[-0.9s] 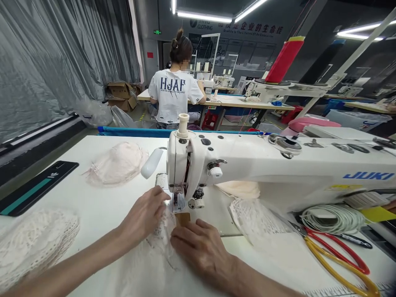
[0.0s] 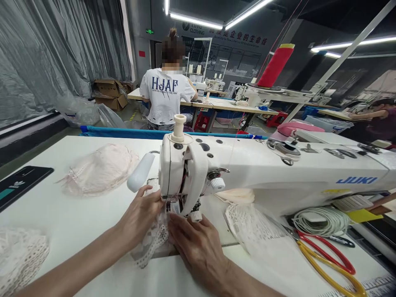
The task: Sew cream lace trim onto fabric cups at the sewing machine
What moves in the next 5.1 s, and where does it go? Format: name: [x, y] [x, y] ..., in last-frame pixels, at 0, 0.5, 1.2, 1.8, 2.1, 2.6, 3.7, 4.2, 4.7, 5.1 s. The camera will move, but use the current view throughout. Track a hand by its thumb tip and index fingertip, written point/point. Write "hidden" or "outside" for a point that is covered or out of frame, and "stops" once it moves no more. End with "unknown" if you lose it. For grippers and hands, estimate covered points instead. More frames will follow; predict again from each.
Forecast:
cream lace and mesh cup: [155, 235] [155, 234] [154, 215] [148, 230] outside hidden hidden hidden hidden [129, 294]
right hand: [175, 231]/[169, 227] [171, 234]/[168, 226] [163, 249]/[168, 236] [172, 242]/[170, 234] outside/[152, 263] unknown

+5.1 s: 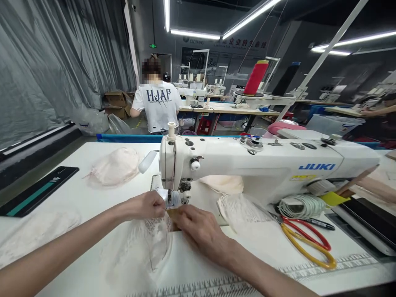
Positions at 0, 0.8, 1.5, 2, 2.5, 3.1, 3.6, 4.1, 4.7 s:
cream lace and mesh cup: [142, 247] [161, 208] [160, 199] [161, 197] [154, 200] [127, 268] outside hidden outside
left hand: [166, 213]/[158, 219] [163, 206]/[166, 206] [163, 210]/[172, 212] [166, 209]/[171, 209] unknown
right hand: [180, 221]/[173, 221] [167, 233]/[170, 216] [169, 232]/[171, 214] [170, 229]/[171, 211] [172, 222]/[171, 211] [150, 260]/[156, 225] unknown

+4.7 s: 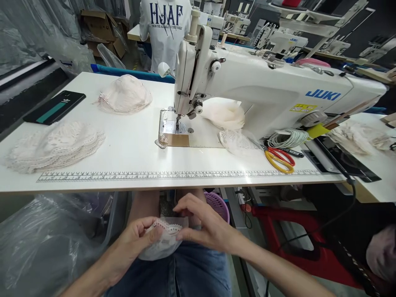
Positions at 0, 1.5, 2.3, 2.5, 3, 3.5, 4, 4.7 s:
cream lace and mesh cup: [161, 238] [180, 225] [183, 227] [187, 230] [182, 235] [185, 236] [185, 233] [159, 152]
left hand: [165, 226]/[172, 232] [187, 216]/[192, 223] [184, 214]/[179, 236] [191, 228]/[185, 239] [185, 223]/[179, 243] [190, 233]/[184, 244] [190, 227]/[182, 233] [169, 119]/[170, 124]
right hand: [175, 241]/[175, 219] [196, 217]/[194, 221] [193, 234]/[192, 232] [195, 232]/[193, 235] [193, 238]/[188, 236] [197, 231]/[192, 237] [188, 225]/[180, 217] [183, 138]/[182, 147]

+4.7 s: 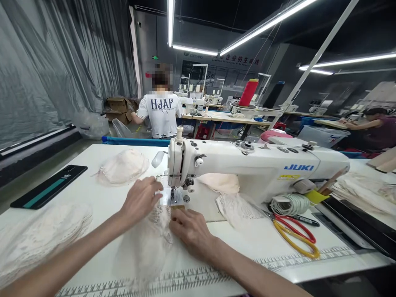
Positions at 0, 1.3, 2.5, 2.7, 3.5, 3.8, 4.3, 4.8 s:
cream lace and mesh cup: [147, 243] [163, 208] [165, 201] [160, 201] outside outside [154, 252] [144, 261]
right hand: [176, 221]/[175, 230] [177, 207]/[174, 199] [175, 211]/[175, 207] [178, 209]/[178, 211] outside outside [190, 251]/[181, 253] [190, 242]/[178, 244]

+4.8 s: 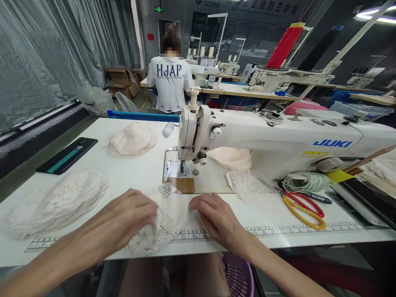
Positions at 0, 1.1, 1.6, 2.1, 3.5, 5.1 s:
cream lace and mesh cup: [160, 221] [157, 217] [160, 204] [161, 183] [165, 169] [161, 161]
left hand: [155, 215]/[161, 214] [175, 189]/[171, 190] [178, 176]/[173, 180] unknown
right hand: [202, 210]/[190, 210] [182, 200]/[187, 202] [196, 181]/[189, 179] [190, 186]/[184, 184] [193, 179]/[185, 176] [193, 183]/[185, 178]

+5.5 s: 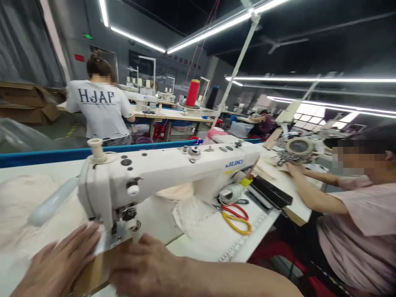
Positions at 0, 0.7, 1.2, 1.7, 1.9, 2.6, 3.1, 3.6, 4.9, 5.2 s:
cream lace and mesh cup: [103, 231] [153, 231] [189, 231] stops
cream lace and mesh cup: [194, 216] [233, 226] outside outside outside outside outside outside [115, 266] [115, 277]
right hand: [124, 284]/[122, 278] [236, 209]/[235, 217] outside/[116, 285] outside/[111, 254] outside/[107, 291] outside outside [128, 293]/outside [126, 254]/[121, 232] [122, 251]/[122, 249]

